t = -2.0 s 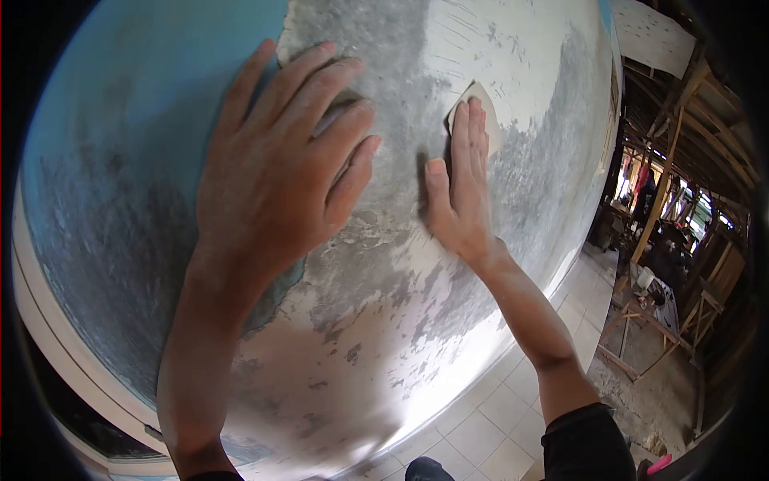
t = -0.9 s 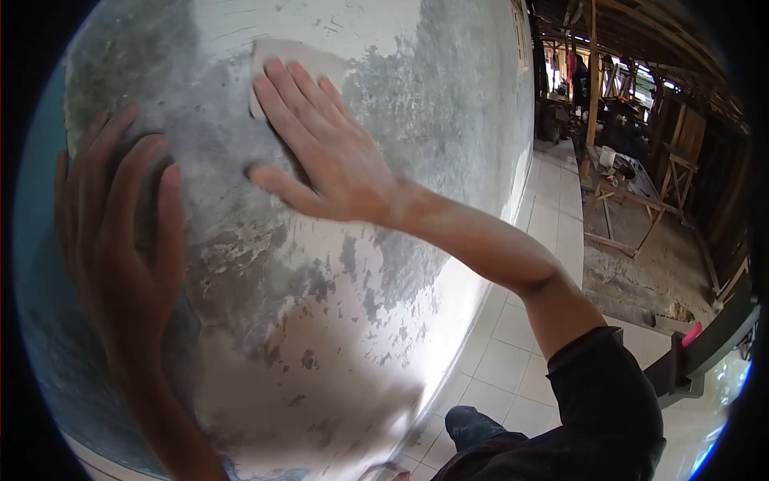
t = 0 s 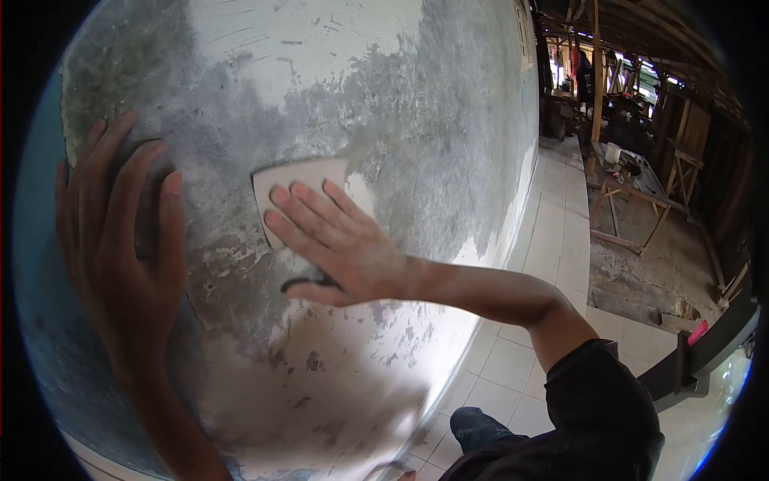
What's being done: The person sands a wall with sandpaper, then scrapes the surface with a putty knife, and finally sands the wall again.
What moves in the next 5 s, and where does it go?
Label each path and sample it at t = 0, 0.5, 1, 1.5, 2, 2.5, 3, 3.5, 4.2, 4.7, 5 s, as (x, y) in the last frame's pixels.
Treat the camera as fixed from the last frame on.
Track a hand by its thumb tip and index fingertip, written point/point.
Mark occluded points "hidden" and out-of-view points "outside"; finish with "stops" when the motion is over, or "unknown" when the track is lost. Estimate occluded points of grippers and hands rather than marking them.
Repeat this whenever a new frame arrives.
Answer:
sandpaper sheet: (300, 201) (347, 285) (364, 291) (342, 261) (326, 251) (309, 237) (304, 230) (301, 239) (315, 194) (303, 251) (313, 198)
left hand: (149, 184)/(146, 151) (149, 184)/(145, 151) (157, 189)/(154, 154) (161, 190)/(153, 155) (161, 197)/(139, 173) (156, 193)/(137, 172) (171, 186)/(153, 163) (167, 198)/(148, 175) (169, 198)/(150, 178) (171, 214)/(153, 190) (171, 210)/(154, 186)
right hand: (295, 295)/(274, 214) (333, 352)/(332, 294) (337, 340)/(354, 284) (325, 321)/(322, 261) (314, 321)/(307, 256) (293, 320)/(288, 248) (289, 321)/(287, 245) (289, 334)/(288, 254) (294, 288)/(307, 203) (301, 344)/(286, 270) (294, 296)/(295, 217)

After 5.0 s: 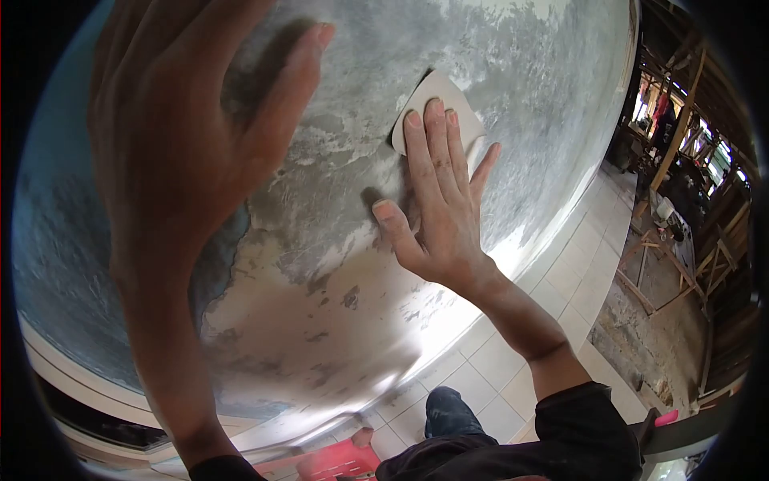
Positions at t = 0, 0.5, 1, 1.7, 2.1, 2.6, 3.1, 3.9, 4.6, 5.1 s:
sandpaper sheet: (437, 118) (411, 152) (389, 204) (388, 200) (424, 194) (455, 163) (462, 261) (519, 365) (496, 402) (458, 386)
left hand: (273, 50)/(269, 7) (269, 56)/(270, 11) (252, 73)/(255, 27) (268, 72)/(276, 22) (270, 67)/(280, 14) (281, 60)/(295, 8) (311, 33)/outside (447, 413)/(428, 394) (508, 413)/(495, 411) (462, 405)/(451, 395)
right hand: (369, 220)/(408, 130) (345, 258)/(381, 167) (332, 294)/(341, 217) (341, 296)/(354, 224) (371, 269)/(408, 190) (410, 219)/(457, 155) (479, 286)/(476, 266) (532, 359)/(523, 355) (515, 398)/(503, 399) (466, 394)/(451, 386)

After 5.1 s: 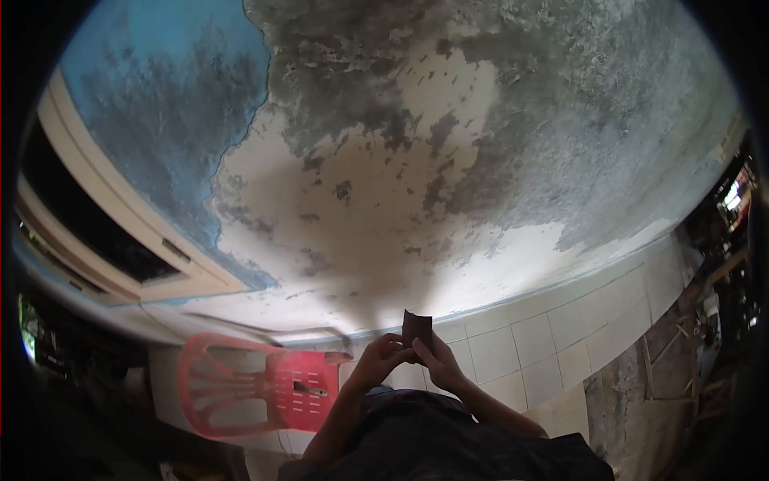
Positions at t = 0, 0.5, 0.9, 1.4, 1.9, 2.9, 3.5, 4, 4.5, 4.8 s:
sandpaper sheet: (417, 332) (410, 279) (368, 341) (389, 357) (388, 363) (455, 336) (390, 298) (293, 258) hidden hidden
putty knife: (309, 388) (309, 388) (309, 388) (304, 388) (335, 389) (427, 309) (500, 237) (563, 236) hidden hidden
left hand: (411, 351)/(409, 338) (345, 347)/(338, 340) (332, 387)/(334, 392) (319, 383)/(313, 397) (338, 387)/(342, 387) (460, 336)/(455, 331) (392, 310)/(381, 292) (302, 261)/(286, 230) (154, 184)/(93, 48) (356, 160)/(352, 13)
right hand: (418, 341)/(411, 329) (400, 293)/(406, 286) (366, 349)/(367, 341) (387, 365)/(391, 360) (388, 370)/(385, 360) (472, 325)/(473, 304) (488, 260)/(506, 232) (563, 228)/(584, 199) unknown

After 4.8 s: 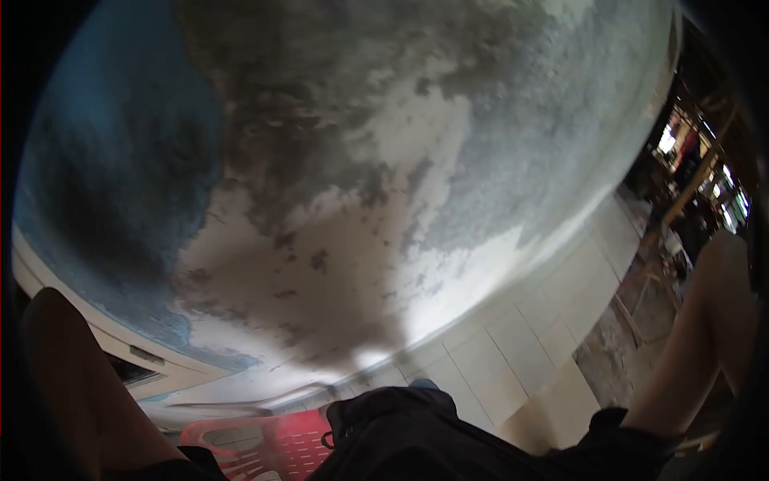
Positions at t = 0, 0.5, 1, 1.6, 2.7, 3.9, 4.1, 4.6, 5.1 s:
putty knife: hidden hidden hidden (462, 188) (391, 174) (426, 145) (425, 147) (441, 127) (442, 128)
left hand: (509, 324)/(651, 203) (501, 309)/(654, 192) (317, 361)/(281, 321) (267, 355)/(221, 324) (279, 329)/(282, 327) (274, 326)/(280, 332) stops

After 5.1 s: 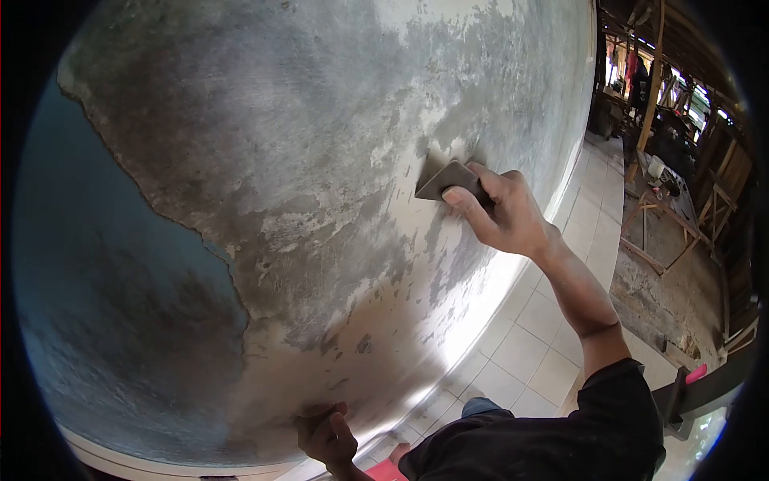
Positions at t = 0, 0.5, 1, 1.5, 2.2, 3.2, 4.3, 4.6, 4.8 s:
putty knife: (460, 188) (458, 181) (456, 182) (480, 173) (478, 174) (477, 175) (485, 175) (472, 215) (464, 219)
right hand: (445, 194)/(453, 189) (445, 198)/(449, 173) (446, 200)/(450, 173) (499, 183)/(488, 192) (457, 181)/(480, 190) (452, 190)/(481, 184) (462, 187)/(482, 186) (454, 222)/(468, 232) (449, 222)/(458, 238)

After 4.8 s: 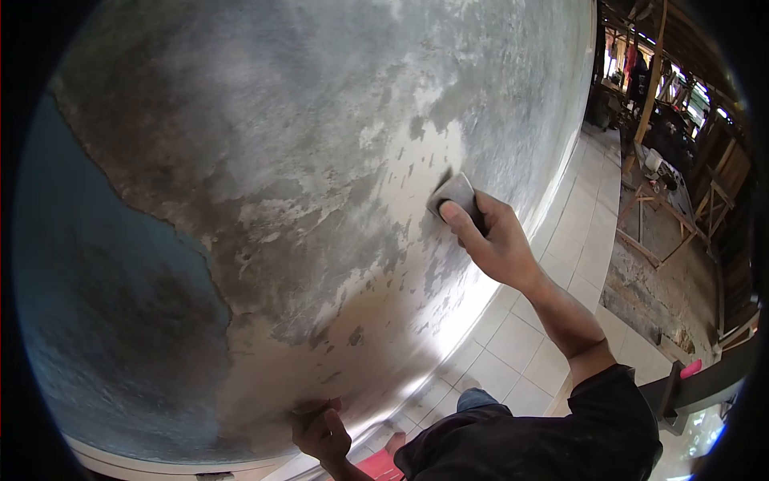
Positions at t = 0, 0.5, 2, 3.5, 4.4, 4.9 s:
sandpaper sheet: (312, 414) (313, 412) (420, 382) (509, 358) (421, 394) (471, 389)
putty knife: (460, 206) (462, 190) (482, 332) (501, 334) (378, 375) (428, 359)
left hand: (330, 408)/(336, 408) (331, 409)/(336, 408) (437, 379)/(428, 367) (525, 352)/(514, 342) (431, 406)/(413, 382) (455, 400)/(449, 380)
right hand: (445, 208)/(455, 226) (445, 193)/(453, 207) (482, 333)/(476, 327) (498, 340)/(508, 304) (438, 394)/(440, 386) (452, 415)/(469, 385)

